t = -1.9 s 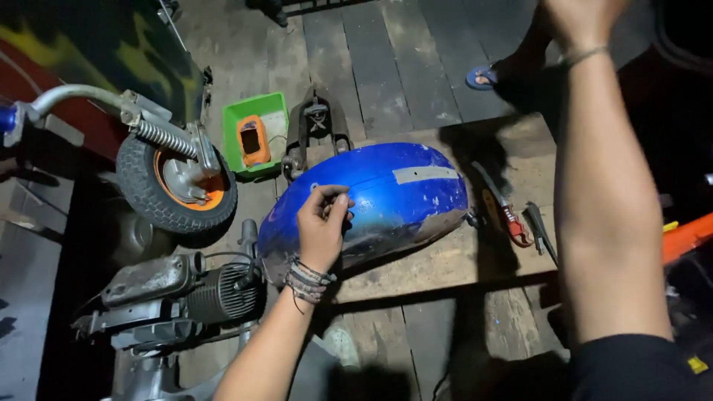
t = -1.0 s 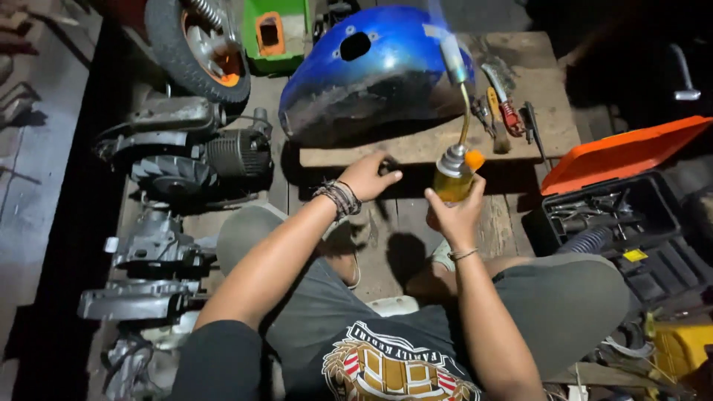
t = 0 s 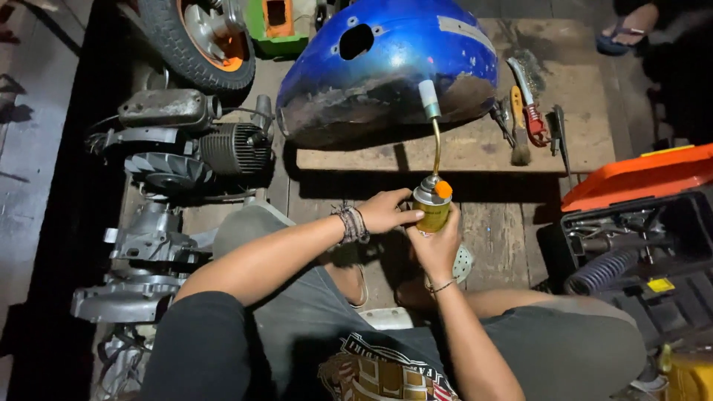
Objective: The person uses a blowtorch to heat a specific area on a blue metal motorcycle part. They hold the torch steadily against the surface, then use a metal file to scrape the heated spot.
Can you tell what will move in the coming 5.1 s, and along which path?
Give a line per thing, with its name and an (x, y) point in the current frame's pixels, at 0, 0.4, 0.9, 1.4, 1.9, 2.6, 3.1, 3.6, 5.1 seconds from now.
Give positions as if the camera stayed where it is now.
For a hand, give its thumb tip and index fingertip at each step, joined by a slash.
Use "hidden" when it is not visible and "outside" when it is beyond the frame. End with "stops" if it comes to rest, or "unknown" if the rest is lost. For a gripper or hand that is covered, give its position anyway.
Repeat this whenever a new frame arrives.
blowtorch with yellow-green gas canister: (431, 207) (433, 207) (437, 209) (434, 213) (434, 213) (436, 211) (441, 216) stops
left hand: (425, 216)/(416, 204) (430, 215)/(422, 206) (429, 216)/(426, 202) (429, 225)/(423, 205) (430, 222)/(424, 202) (435, 215)/(425, 198) (436, 218)/(428, 205) (440, 224)/(429, 212) (437, 224)/(428, 212)
right hand: (410, 223)/(443, 201) (412, 220)/(449, 200) (415, 224)/(453, 205) (415, 233)/(450, 208) (414, 233)/(449, 210) (419, 235)/(453, 206) (423, 241)/(456, 211) stops

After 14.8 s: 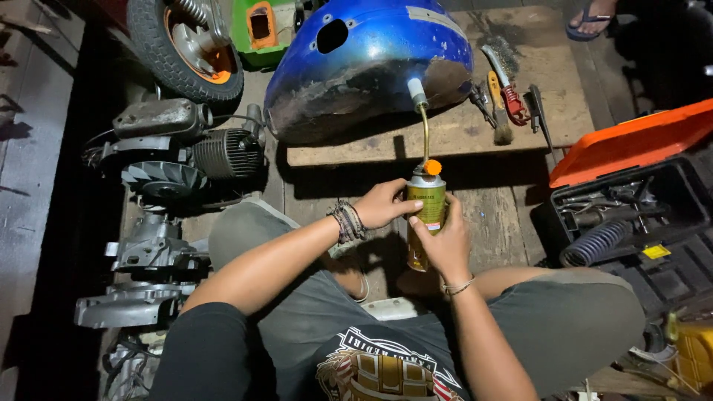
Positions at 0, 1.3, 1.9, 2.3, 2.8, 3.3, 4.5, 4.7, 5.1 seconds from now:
left hand: (424, 204)/(413, 196) (423, 204)/(412, 196) (423, 204)/(411, 197) (422, 204)/(412, 195) (420, 203)/(409, 192) (422, 199)/(410, 185) (423, 199)/(398, 177) stops
right hand: (412, 220)/(442, 194) (410, 221)/(443, 195) (411, 221)/(442, 195) (409, 221)/(441, 195) (408, 220)/(438, 192) (412, 215)/(439, 179) (414, 209)/(429, 173) stops

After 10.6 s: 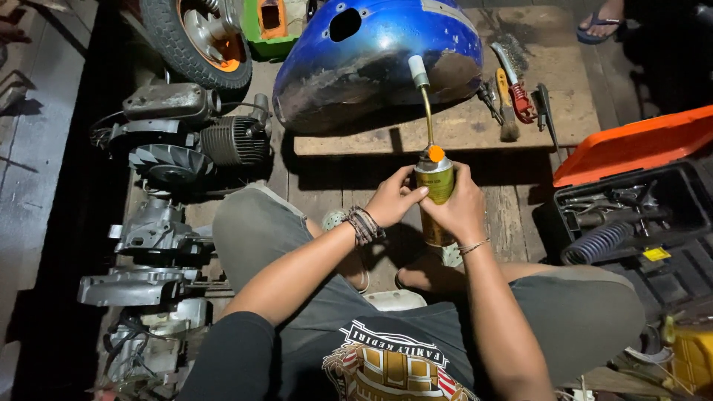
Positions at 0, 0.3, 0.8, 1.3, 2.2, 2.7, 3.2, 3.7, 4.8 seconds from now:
right hand: (420, 194)/(448, 166) (421, 192)/(450, 167) (427, 191)/(457, 168) stops

